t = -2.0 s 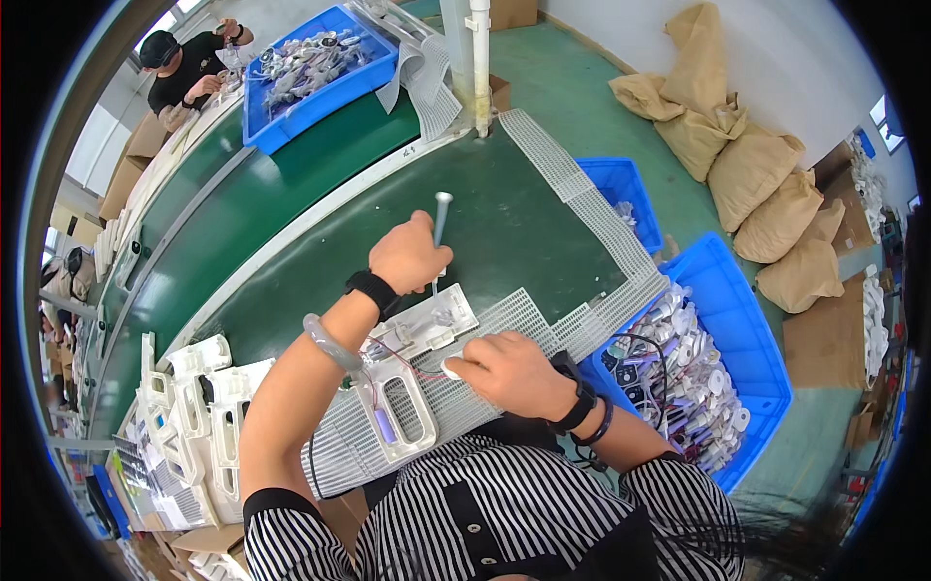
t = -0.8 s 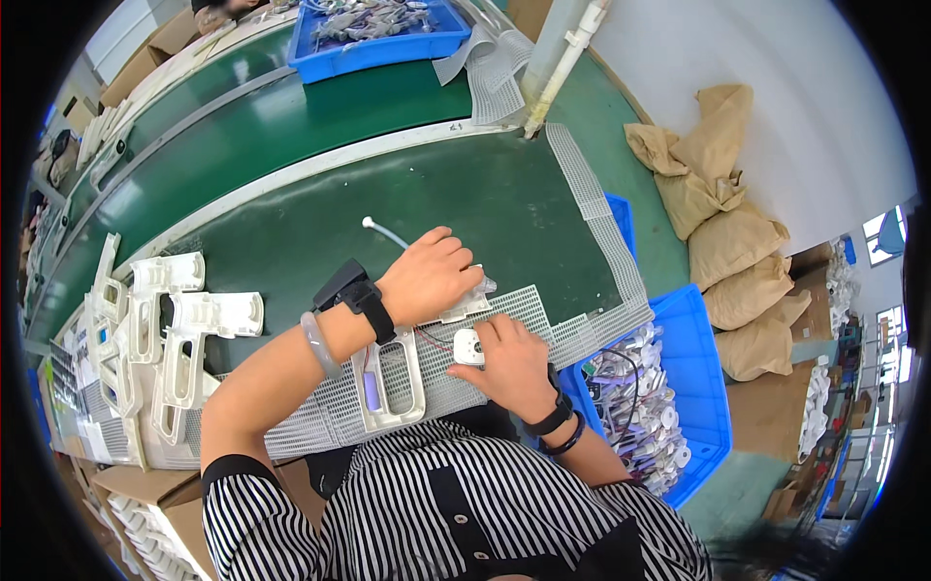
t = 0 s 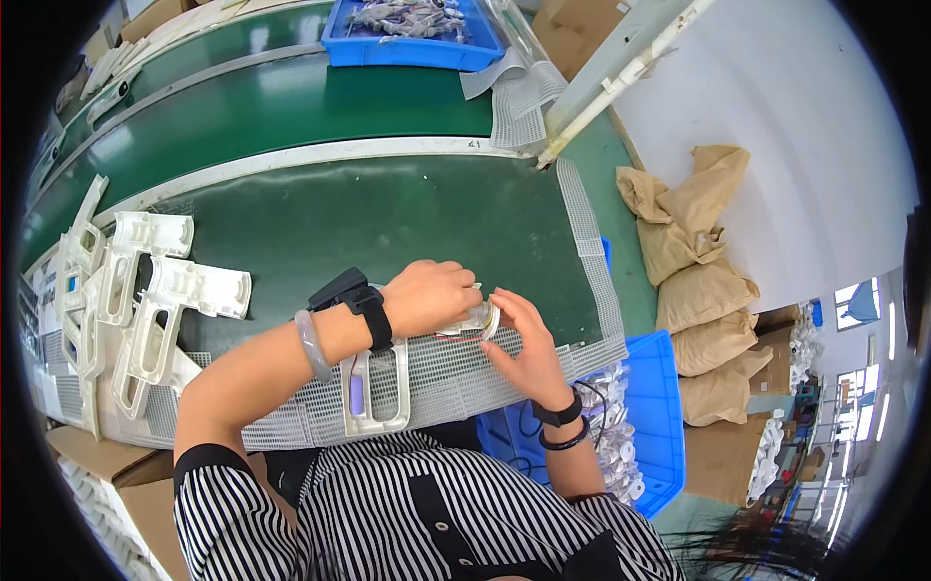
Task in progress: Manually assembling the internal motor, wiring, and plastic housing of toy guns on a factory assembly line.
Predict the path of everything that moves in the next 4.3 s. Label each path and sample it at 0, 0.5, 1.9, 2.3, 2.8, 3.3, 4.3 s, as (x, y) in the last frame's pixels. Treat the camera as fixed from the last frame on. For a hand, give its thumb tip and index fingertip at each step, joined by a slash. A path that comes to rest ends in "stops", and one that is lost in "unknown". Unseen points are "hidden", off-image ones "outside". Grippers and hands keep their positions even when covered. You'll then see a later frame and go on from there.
white plastic toy gun housing: (387, 349) (392, 328) (388, 329) (387, 330) (384, 326) stops
wired motor and pump assembly: (444, 318) (423, 311) (415, 311) (414, 310) (406, 314) (401, 318) (381, 313)
left hand: (460, 319)/(465, 305) (455, 306)/(458, 296) (450, 304)/(455, 294) (452, 303)/(458, 289) (444, 318)/(453, 300) (443, 317)/(450, 302) (368, 367)/(369, 332)
right hand: (486, 344)/(494, 296) (486, 328)/(486, 279) (485, 324)/(482, 284) (487, 313)/(476, 278) (483, 329)/(473, 293) (477, 341)/(476, 292) (452, 338)/(456, 331)

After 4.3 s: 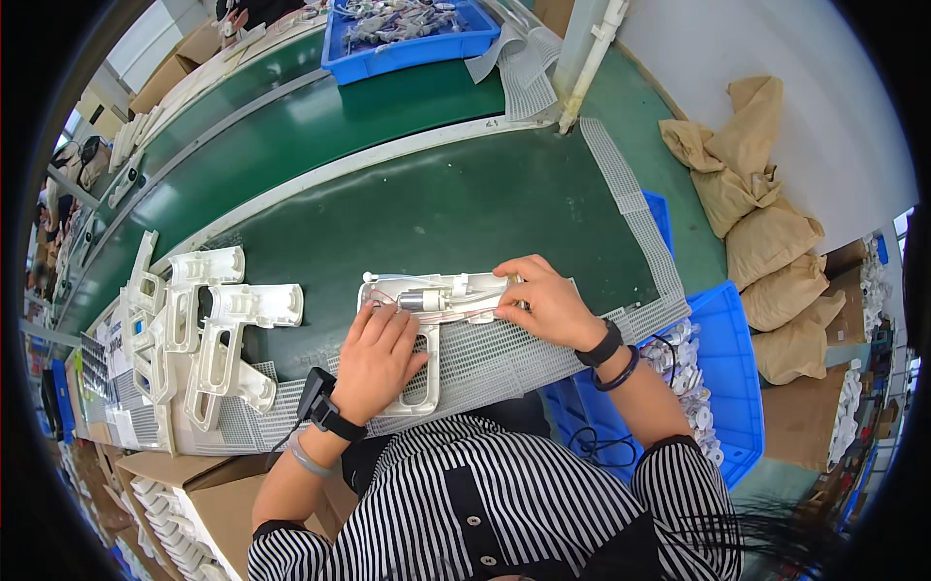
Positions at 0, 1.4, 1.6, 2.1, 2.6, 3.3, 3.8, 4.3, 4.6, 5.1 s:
white plastic toy gun housing: (425, 317) (426, 316) (425, 318) (426, 322) (415, 318) (422, 322) (426, 323) (410, 329) (419, 328) (292, 202)
wired motor and pump assembly: (426, 301) (431, 298) (434, 299) (435, 302) (422, 301) (427, 303) (430, 301) (434, 292) (437, 295) (318, 176)
left hand: (421, 355)/(417, 320) (406, 322)/(408, 304) (438, 294)/(448, 275) (474, 319)/(482, 300) (484, 334)/(484, 314) (414, 341)/(398, 292) (430, 333)/(396, 305) (359, 371)/(344, 344) (323, 417)/(309, 401) (274, 417)/(246, 406)
right hand: (500, 315)/(505, 308) (496, 335)/(495, 316) (493, 333)/(492, 314) (490, 334)/(491, 315) (495, 332)/(489, 313) (496, 333)/(489, 316) (503, 334)/(495, 313) (477, 262)/(472, 251) (461, 279)/(464, 279) (363, 166)/(377, 174)

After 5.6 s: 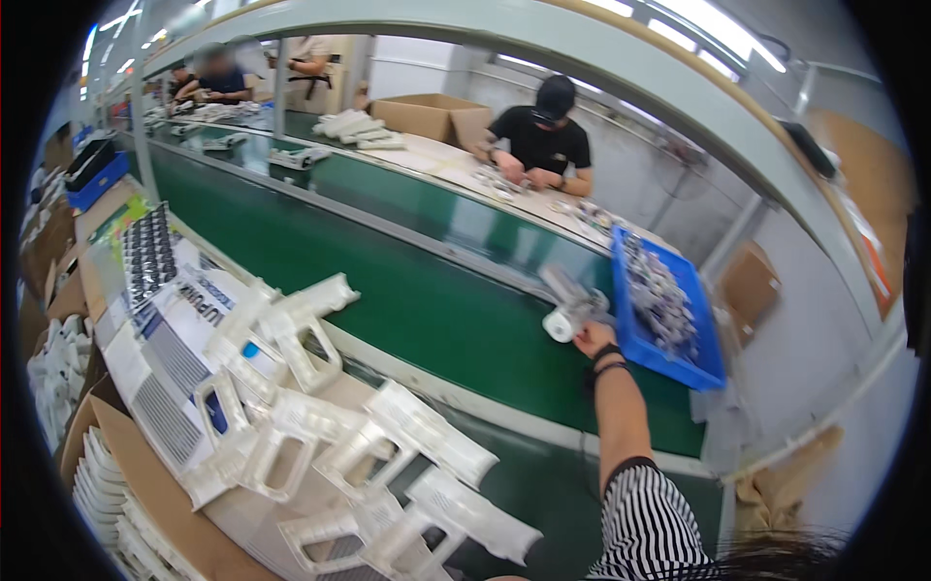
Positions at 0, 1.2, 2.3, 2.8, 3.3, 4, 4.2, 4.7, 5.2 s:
white plastic toy gun housing: (444, 516) (436, 492) (583, 537) (589, 544) (572, 536) (574, 544) (601, 549) stops
wired motor and pump assembly: hidden hidden hidden outside outside (776, 572) (762, 542) outside outside
left hand: (369, 539)/(363, 528) outside/(390, 569) outside outside outside outside outside/(711, 569) outside/(577, 556) outside/(538, 566)
right hand: (596, 318)/(596, 317) (494, 536)/(498, 503) unknown

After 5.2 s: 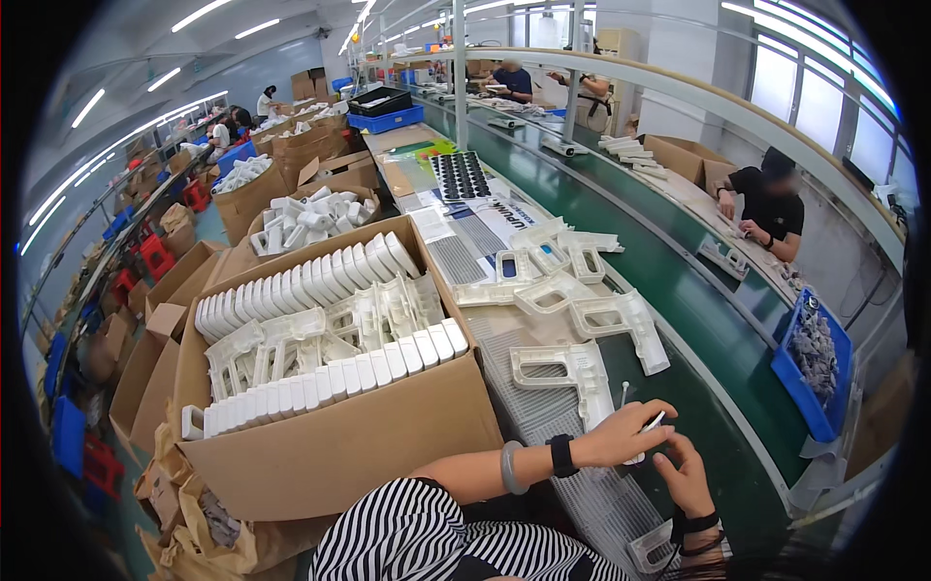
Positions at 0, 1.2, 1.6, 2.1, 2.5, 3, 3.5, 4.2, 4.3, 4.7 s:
wired motor and pump assembly: (644, 440) (653, 453) (664, 458) (666, 461) (658, 425) (685, 455) (663, 465) (675, 452) (679, 452) (684, 458)
left hand: (667, 431)/(670, 410) (679, 341)/(677, 392) (673, 340)/(677, 392) (673, 345)/(680, 393) (669, 341)/(676, 385) (685, 360)/(691, 410) (681, 358)/(695, 406) (674, 360)/(674, 393) (671, 361)/(668, 393) (673, 368)/(663, 401)
right hand: (656, 460)/(666, 430) (644, 477)/(644, 454) (641, 476)/(669, 446) (646, 474)/(669, 452) (645, 486)/(637, 474) (614, 475)/(610, 465) (647, 464)/(649, 457) (659, 463)/(677, 451) (663, 464)/(679, 453) (675, 469)/(674, 458)

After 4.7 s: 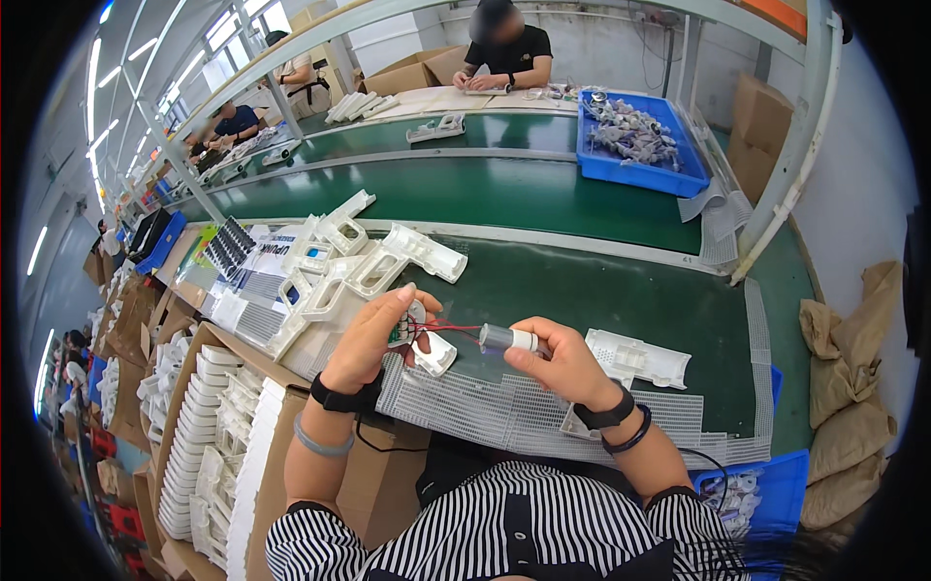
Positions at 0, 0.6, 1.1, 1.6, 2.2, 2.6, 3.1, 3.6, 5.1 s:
white plastic toy gun housing: (626, 367) (626, 367) (626, 367) (626, 367) (626, 367) (626, 367) (626, 367) (626, 367) (605, 375)
wired motor and pump assembly: (505, 340) (504, 332) (497, 326) (515, 413) (675, 412) (685, 396) (617, 355) (606, 348) (602, 371)
left hand: (402, 283)/(435, 311) (410, 288)/(445, 313) (418, 302)/(453, 296) (433, 303)/(475, 311) (634, 392)/(634, 392) (645, 375)/(648, 376) (577, 336)/(578, 336) (566, 330)/(568, 332) (559, 354)/(546, 340)
right hand: (505, 355)/(505, 343) (506, 344)/(505, 331) (506, 339)/(486, 328) (528, 436)/(511, 421) (679, 442)/(694, 420) (689, 415)/(700, 393) (620, 368)/(626, 349) (619, 363)/(616, 342) (619, 393)/(622, 371)

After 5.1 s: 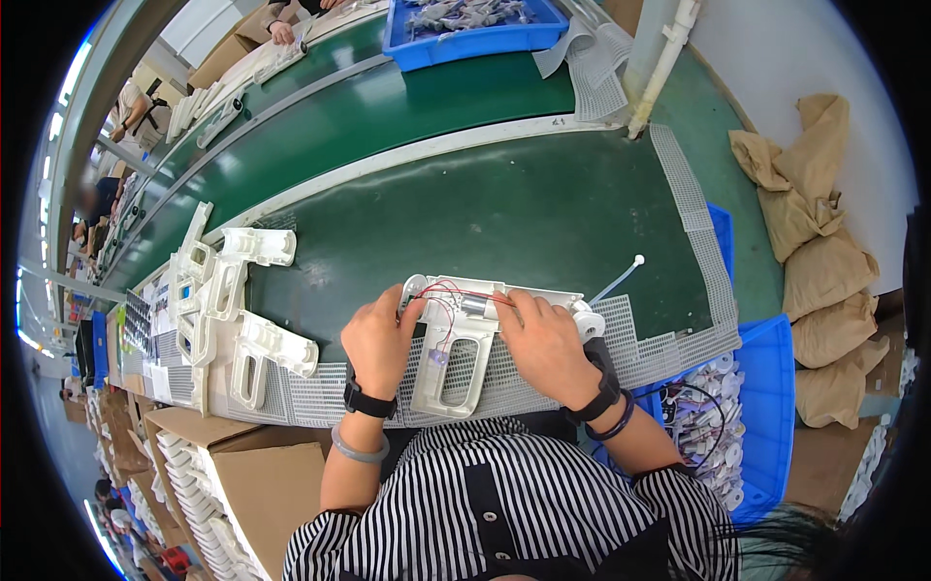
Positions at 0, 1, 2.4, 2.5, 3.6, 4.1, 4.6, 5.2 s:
wired motor and pump assembly: (480, 305) (480, 306) (483, 303) (483, 303) (473, 302) (479, 309) (509, 313) (522, 327)
left hand: (421, 302)/(400, 291) (429, 306)/(412, 278) (450, 358)/(437, 338) (449, 357)/(437, 338) (469, 394)/(440, 334) (446, 393)/(409, 328) (520, 327)/(541, 308) (544, 344)/(564, 345)
right hand: (511, 326)/(505, 298) (508, 329)/(504, 298) (505, 334)/(507, 295) (505, 335)/(507, 295) (488, 339)/(457, 317) (534, 351)/(516, 316) (576, 366)/(601, 326) (561, 409)/(555, 399)

